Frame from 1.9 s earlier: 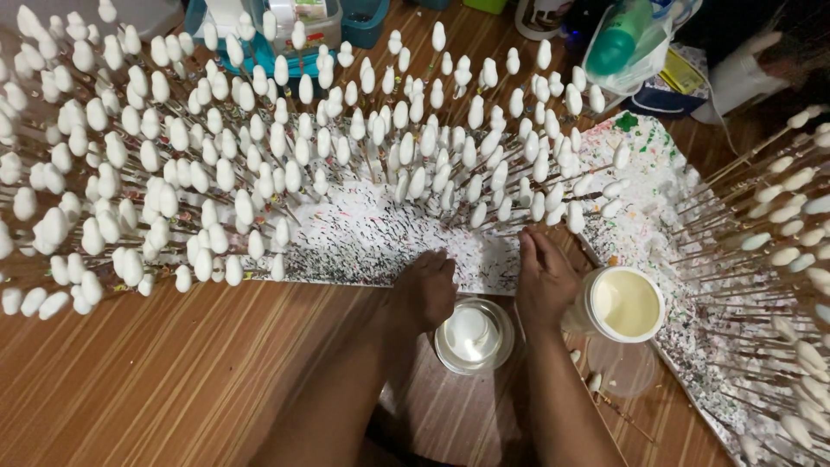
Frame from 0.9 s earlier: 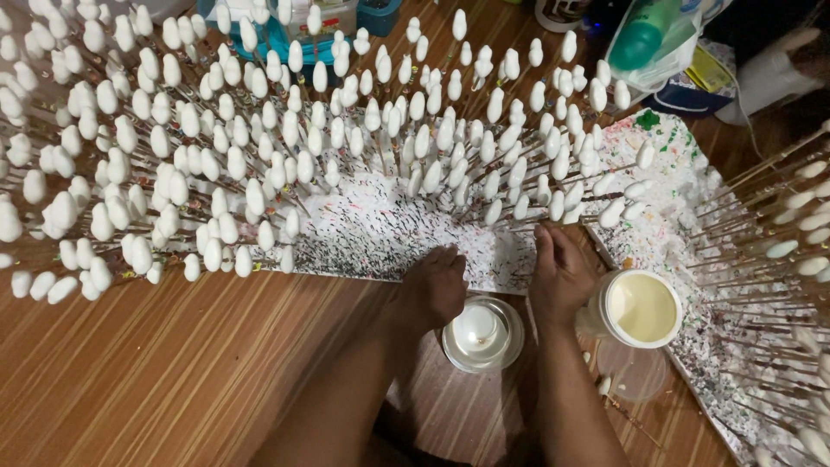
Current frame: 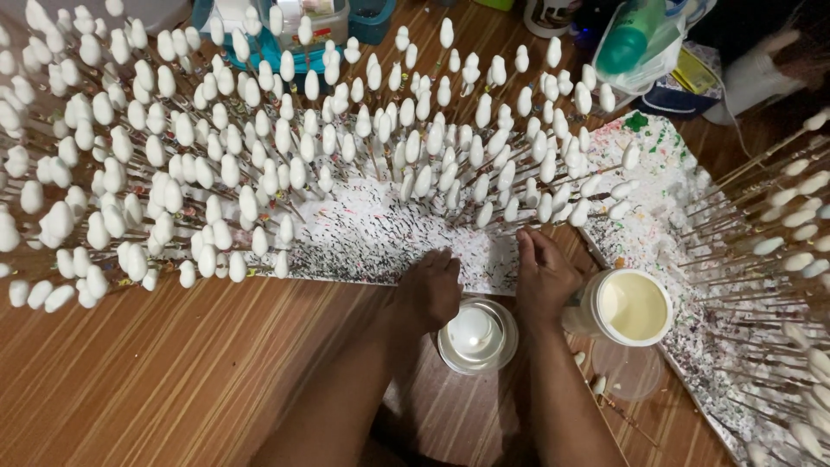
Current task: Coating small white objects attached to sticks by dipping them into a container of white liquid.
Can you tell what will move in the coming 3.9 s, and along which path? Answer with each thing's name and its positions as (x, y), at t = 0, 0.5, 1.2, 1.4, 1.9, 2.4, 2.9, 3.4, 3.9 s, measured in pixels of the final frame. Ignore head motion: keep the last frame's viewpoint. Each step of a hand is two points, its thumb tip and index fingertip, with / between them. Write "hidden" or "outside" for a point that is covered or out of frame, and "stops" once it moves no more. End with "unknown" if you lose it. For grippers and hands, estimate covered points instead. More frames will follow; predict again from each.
stick with small white oval tip: (621, 411) (621, 411) (621, 411) (621, 411) (621, 411) (600, 399) (604, 395) (642, 439) (747, 392)
left hand: (460, 288)/(455, 266) (459, 288)/(456, 266) (481, 301)/(482, 270) (493, 321)/(506, 289) (525, 362)/(535, 330) (532, 360)/(544, 328) (539, 357)/(547, 327) (607, 365)/(648, 355) (629, 338)/(629, 310)
right hand: (522, 233)/(526, 232) (522, 235)/(532, 230) (584, 335)/(593, 322) (635, 412)/(638, 397) (636, 421)/(632, 408) (599, 400)/(601, 394) (614, 390)/(615, 394) (621, 422)/(615, 406) (783, 400)/(742, 389)

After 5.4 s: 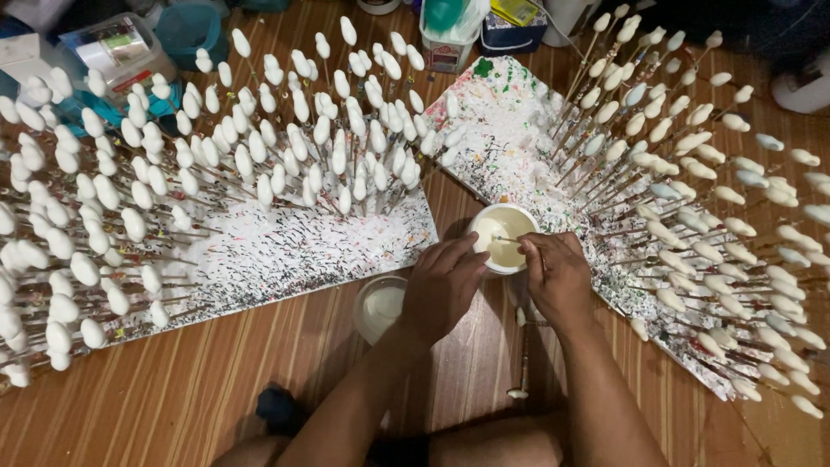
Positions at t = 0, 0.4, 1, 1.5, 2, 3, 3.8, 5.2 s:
stick with small white oval tip: (529, 243) (530, 244) (538, 261) (535, 313) (531, 289) (541, 274) (537, 268) (524, 296)
left hand: (482, 268)/(485, 256) (481, 268)/(486, 256) (508, 294)/(512, 249) (509, 315)/(520, 258) (508, 320)/(531, 281) (476, 279)/(487, 248) (477, 279)/(486, 248) (434, 309)/(436, 264)
right hand: (528, 240)/(521, 249) (530, 239)/(523, 248) (564, 267)/(548, 273) (556, 314)/(540, 301) (534, 296)/(538, 258) (544, 292)/(533, 267) (544, 283)/(534, 260) (535, 288)/(524, 270)

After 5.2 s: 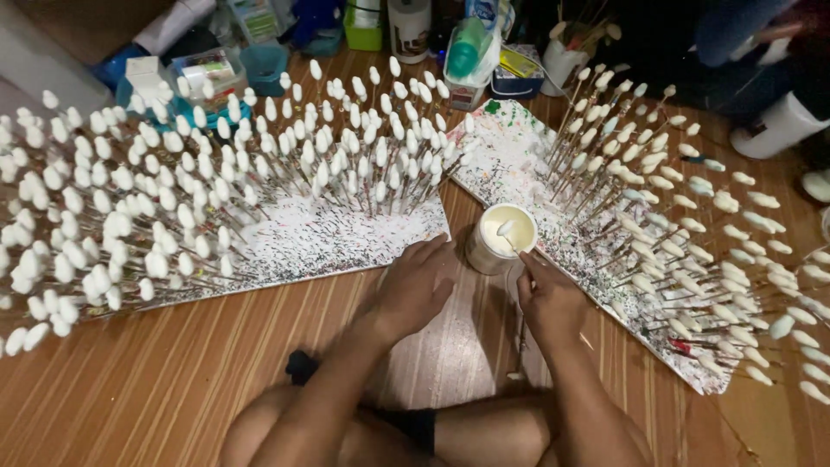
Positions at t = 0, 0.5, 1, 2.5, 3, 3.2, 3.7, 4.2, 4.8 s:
stick with small white oval tip: (524, 257) (492, 283) (487, 308) (442, 312) (445, 305) (452, 303) (462, 301) (463, 302) (456, 294)
left hand: (449, 283)/(452, 248) (379, 286)/(380, 259) (379, 283)/(375, 272) (380, 303)/(378, 297) (375, 299)/(374, 293) (375, 292)/(375, 285) (374, 290)/(374, 271) (373, 282)/(374, 264) (367, 279)/(367, 261)
right hand: (533, 274)/(524, 258) (494, 290)/(493, 273) (479, 307)/(480, 294) (443, 320)/(440, 315) (458, 321)/(442, 304) (462, 317)/(447, 300) (465, 311)/(454, 298) stops

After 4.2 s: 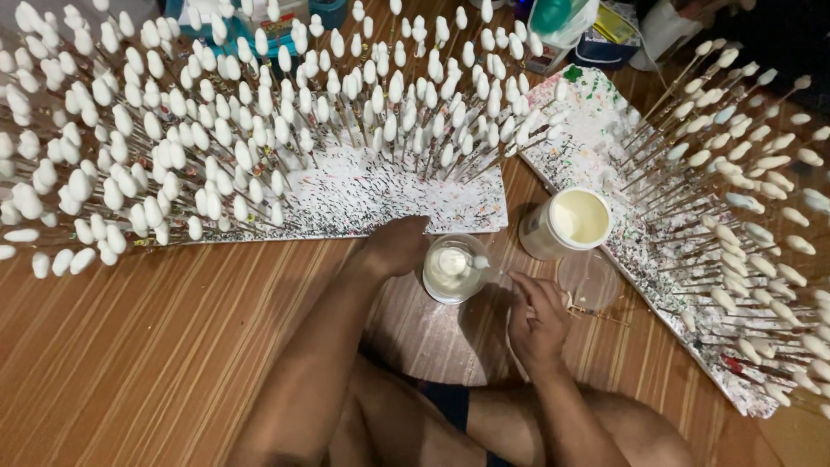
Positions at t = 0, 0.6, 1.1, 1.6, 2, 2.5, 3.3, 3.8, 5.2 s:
stick with small white oval tip: (516, 279) (510, 269) (507, 270) (509, 272) (501, 236) (412, 188) (356, 145) (355, 140) (363, 135)
left hand: (423, 242)/(423, 223) (418, 239)/(417, 219) (413, 238)/(410, 221) (403, 225)/(391, 222) (387, 205)/(380, 193) (401, 192)/(402, 177) (355, 144)/(360, 136) (355, 141)/(359, 133) (365, 140)/(366, 132)
right hand: (518, 286)/(510, 274) (514, 283)/(507, 270) (511, 275)/(506, 268) (518, 284)/(509, 265) (502, 250)/(501, 236) (416, 193)/(417, 186) (463, 210)/(466, 202) stops

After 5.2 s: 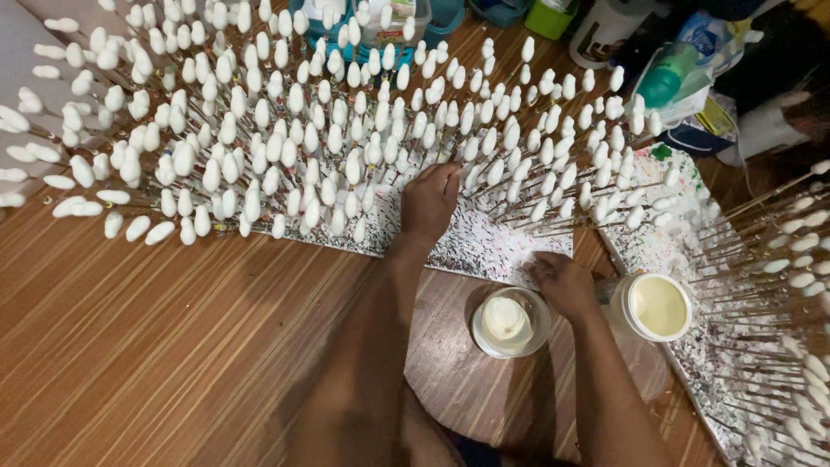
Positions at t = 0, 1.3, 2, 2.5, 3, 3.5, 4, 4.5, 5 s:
stick with small white oval tip: (609, 390) (609, 390) (609, 390) (609, 390) (626, 392) (680, 385) (748, 340) (671, 330) (666, 327)
left hand: (459, 176)/(461, 168) (453, 202)/(454, 199) (568, 333)/(577, 319) (583, 338)/(593, 322) (587, 341)/(600, 324) (657, 346)/(673, 340) (646, 351)/(657, 311) (618, 353)/(644, 319) (619, 354)/(648, 319)
right hand: (534, 269)/(535, 258) (592, 330)/(594, 306) (734, 437)/(746, 426) (640, 405)/(637, 395) (643, 403)/(634, 397) (688, 390)/(676, 362) (769, 362)/(743, 351) (670, 335)/(664, 328) (665, 330)/(656, 322)

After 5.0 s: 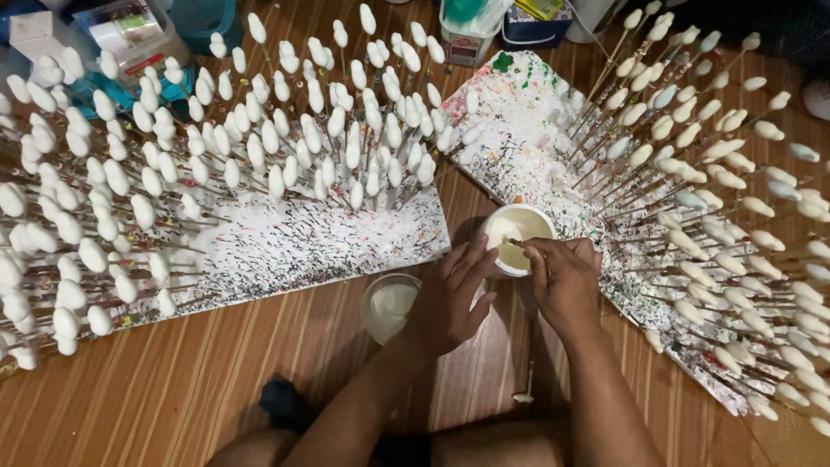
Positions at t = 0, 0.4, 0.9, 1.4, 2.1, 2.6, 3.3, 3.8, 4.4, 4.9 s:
stick with small white oval tip: (532, 249) (531, 249) (532, 248) (549, 256) (539, 293) (538, 282) (554, 267) (549, 267) (548, 261) (546, 260)
left hand: (492, 298)/(498, 253) (490, 297)/(498, 253) (489, 298)/(498, 253) (501, 292)/(504, 247) (520, 329)/(536, 264) (518, 331)/(540, 278) (492, 293)/(504, 255) stops
right hand: (532, 252)/(524, 247) (532, 250)/(522, 248) (535, 249)/(528, 250) (569, 272)/(557, 262) (572, 342)/(549, 296) (543, 300)/(546, 272) (561, 289)/(555, 269) (555, 290)/(548, 268) (556, 283)/(548, 262) (555, 280)/(550, 260)

